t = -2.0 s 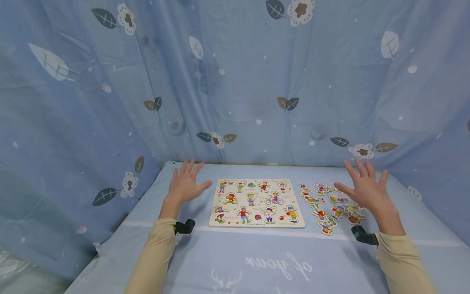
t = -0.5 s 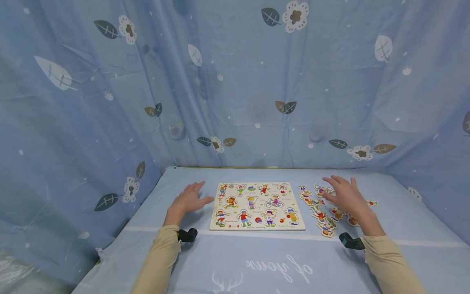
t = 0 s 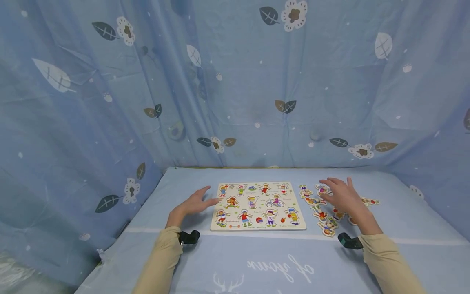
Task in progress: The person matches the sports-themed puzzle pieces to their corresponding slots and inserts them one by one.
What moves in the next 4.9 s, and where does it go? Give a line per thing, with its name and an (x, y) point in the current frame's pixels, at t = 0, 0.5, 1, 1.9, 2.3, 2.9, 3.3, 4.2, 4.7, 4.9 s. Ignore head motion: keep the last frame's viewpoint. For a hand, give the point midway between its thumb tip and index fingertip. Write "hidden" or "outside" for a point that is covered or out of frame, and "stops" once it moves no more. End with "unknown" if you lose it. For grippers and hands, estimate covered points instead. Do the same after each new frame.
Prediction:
left hand: (211, 193) (214, 201) (215, 205) stops
right hand: (319, 190) (314, 194) (315, 201) (316, 203) (317, 202) (314, 202) (313, 201) (309, 201) stops

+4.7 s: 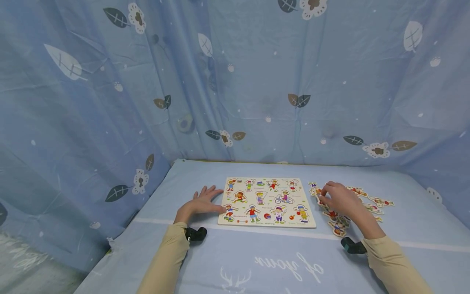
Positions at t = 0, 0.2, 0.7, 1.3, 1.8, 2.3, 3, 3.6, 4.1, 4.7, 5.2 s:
orange and red child puzzle piece: (319, 196) (318, 195) (315, 195) (309, 192) (289, 184) (272, 183) (255, 183) (238, 181) (228, 184) stops
right hand: (319, 200) (318, 202) (315, 202) (308, 197) (287, 189) (273, 186) (255, 185) (238, 183) (229, 184) stops

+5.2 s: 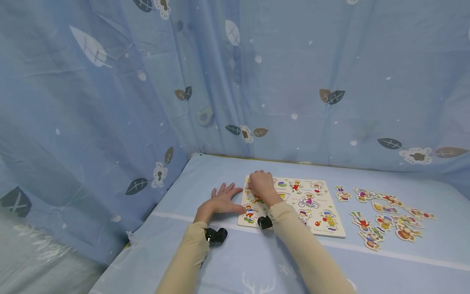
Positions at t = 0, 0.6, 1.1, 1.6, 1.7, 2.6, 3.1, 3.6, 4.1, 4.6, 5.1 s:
right hand: (250, 183) (259, 185) (274, 183) (292, 185) (294, 185) (316, 187) (338, 188) (342, 194) stops

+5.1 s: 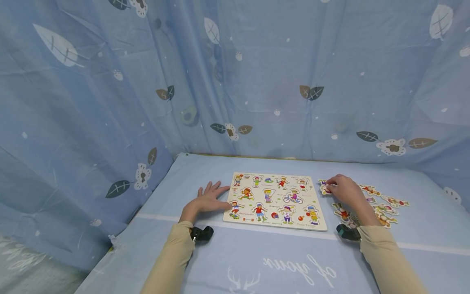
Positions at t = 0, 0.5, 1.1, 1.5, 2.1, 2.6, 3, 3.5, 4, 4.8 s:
child in purple shorts puzzle piece: (325, 187) (323, 186) (318, 186) (316, 186) (307, 187) (299, 192) (293, 198) (290, 203) (286, 209) (286, 214)
right hand: (326, 187) (323, 185) (317, 186) (315, 185) (308, 188) (300, 193) (293, 198) (289, 202) (285, 207) (282, 212)

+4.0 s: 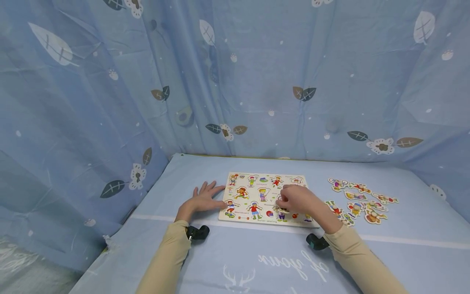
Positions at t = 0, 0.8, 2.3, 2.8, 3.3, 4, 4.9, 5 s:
right hand: (279, 205) (277, 210) (278, 209) (284, 203) (298, 195) (318, 182) (337, 182) (337, 183)

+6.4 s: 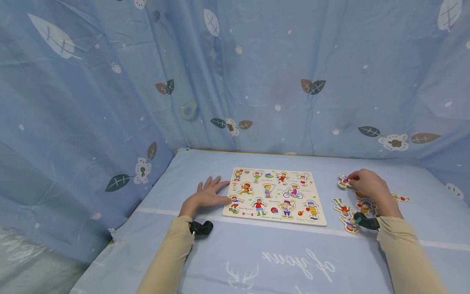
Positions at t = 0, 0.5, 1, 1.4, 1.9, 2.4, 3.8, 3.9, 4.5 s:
child on bicycle puzzle piece: (344, 181) (342, 179) (334, 179) (332, 180) (327, 180) (319, 182) (293, 191) stops
right hand: (348, 182) (345, 181) (336, 182) (332, 181) (327, 182) (319, 184) (295, 189) (294, 189) (291, 194)

